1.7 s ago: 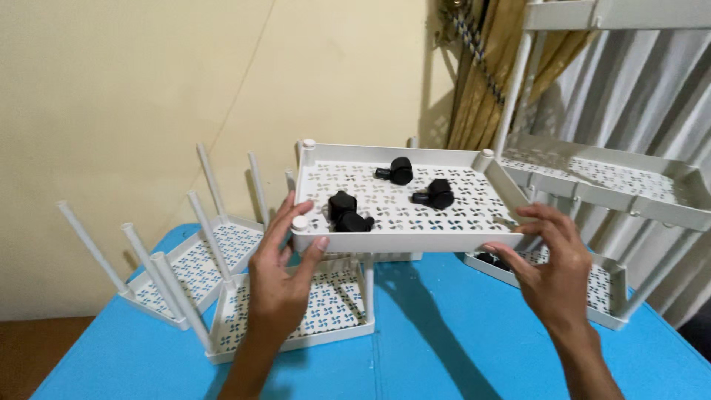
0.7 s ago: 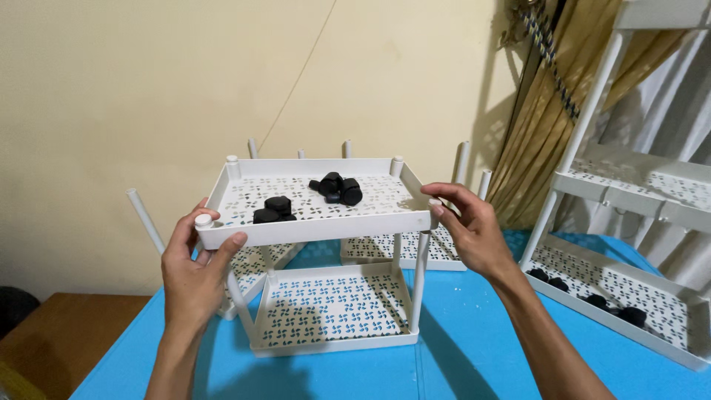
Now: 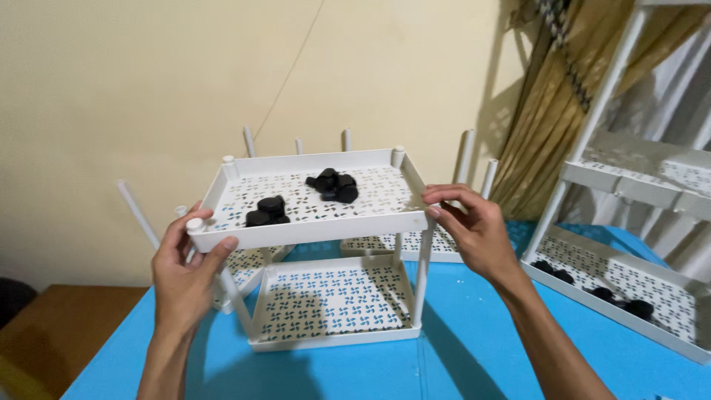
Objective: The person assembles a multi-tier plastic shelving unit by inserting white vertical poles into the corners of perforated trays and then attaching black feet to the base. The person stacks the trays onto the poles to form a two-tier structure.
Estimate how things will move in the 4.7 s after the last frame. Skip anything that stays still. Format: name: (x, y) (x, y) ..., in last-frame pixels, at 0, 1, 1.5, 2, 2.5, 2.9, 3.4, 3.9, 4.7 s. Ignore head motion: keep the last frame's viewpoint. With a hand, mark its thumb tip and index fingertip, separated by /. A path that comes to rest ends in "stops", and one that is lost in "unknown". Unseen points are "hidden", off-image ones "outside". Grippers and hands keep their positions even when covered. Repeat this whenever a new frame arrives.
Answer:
white perforated tray holding black casters: (313, 200) (321, 199) (318, 196) (323, 191) (333, 189) (335, 189) (335, 190) (324, 189) (359, 198)
white perforated tray with four poles: (336, 302) (336, 302) (336, 302) (336, 302) (343, 296) (345, 296) (346, 295) (344, 290) (368, 311)
left hand: (232, 240)/(211, 213) (210, 248)/(205, 222) (206, 249)/(196, 231) (406, 232)/(404, 194) (425, 227)/(441, 188) (419, 220)/(441, 189) (420, 225)/(442, 189) (354, 230)/(357, 206) (253, 260)/(246, 231)
right hand: (433, 213)/(427, 201) (429, 221)/(429, 201) (430, 223)/(431, 195) (423, 261)/(431, 234) (415, 246)/(410, 261) (417, 252)/(422, 268) (418, 255)/(430, 263) (417, 239)/(416, 254) (458, 225)/(460, 243)

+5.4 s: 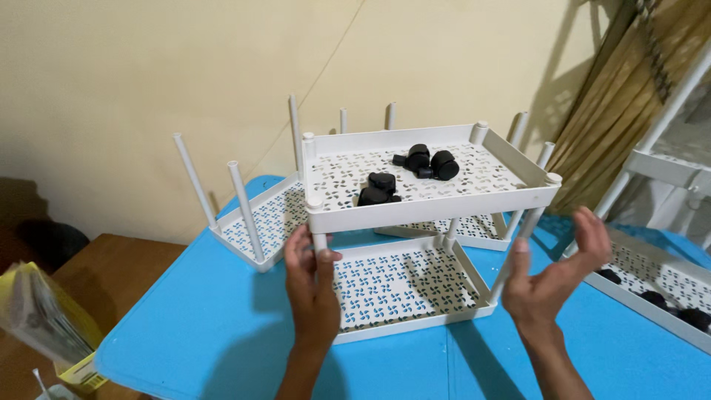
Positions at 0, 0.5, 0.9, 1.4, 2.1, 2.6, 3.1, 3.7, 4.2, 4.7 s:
white perforated tray holding black casters: (420, 178) (410, 180) (409, 182) (415, 182) (405, 185) (431, 196) (436, 198) (389, 200) (397, 202) (415, 199)
white perforated tray with four poles: (402, 287) (390, 293) (389, 292) (389, 289) (390, 296) (416, 307) (417, 322) (377, 331) (386, 336) (406, 338)
left hand: (325, 248)/(310, 225) (331, 247)/(331, 250) (331, 240)/(337, 250) (339, 244)/(337, 278) (317, 259)/(332, 285) (379, 294)/(402, 300) (327, 229)/(305, 194) (284, 238)/(281, 213) (332, 283)/(310, 251) (380, 300)/(357, 265)
right hand: (523, 241)/(578, 214) (370, 235)/(359, 202) (374, 236)/(360, 210) (380, 235)/(362, 211) (385, 247)/(371, 213) (388, 300)/(455, 221) (378, 305)/(464, 219) (410, 319)/(460, 219) (471, 291)/(491, 212) (502, 269)/(503, 239)

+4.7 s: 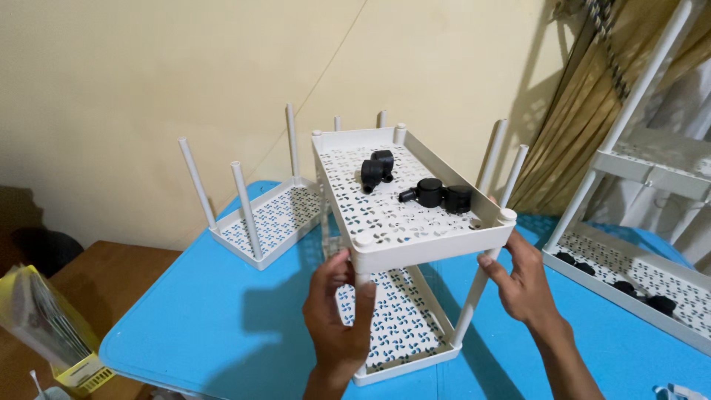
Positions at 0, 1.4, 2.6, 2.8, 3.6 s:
white perforated tray holding black casters: (400, 194) (437, 175) (429, 176) (427, 177) (418, 175)
white perforated tray with four poles: (391, 313) (469, 265) (439, 265) (437, 266) (412, 272)
left hand: (369, 283)/(347, 253) (507, 235)/(546, 189) (514, 218)/(543, 186) (513, 221)/(542, 188) (493, 237)/(507, 182)
right hand: (481, 257)/(482, 231) (521, 250)/(497, 241) (499, 248)/(506, 256) (500, 253)/(507, 255) (532, 236)/(562, 217)

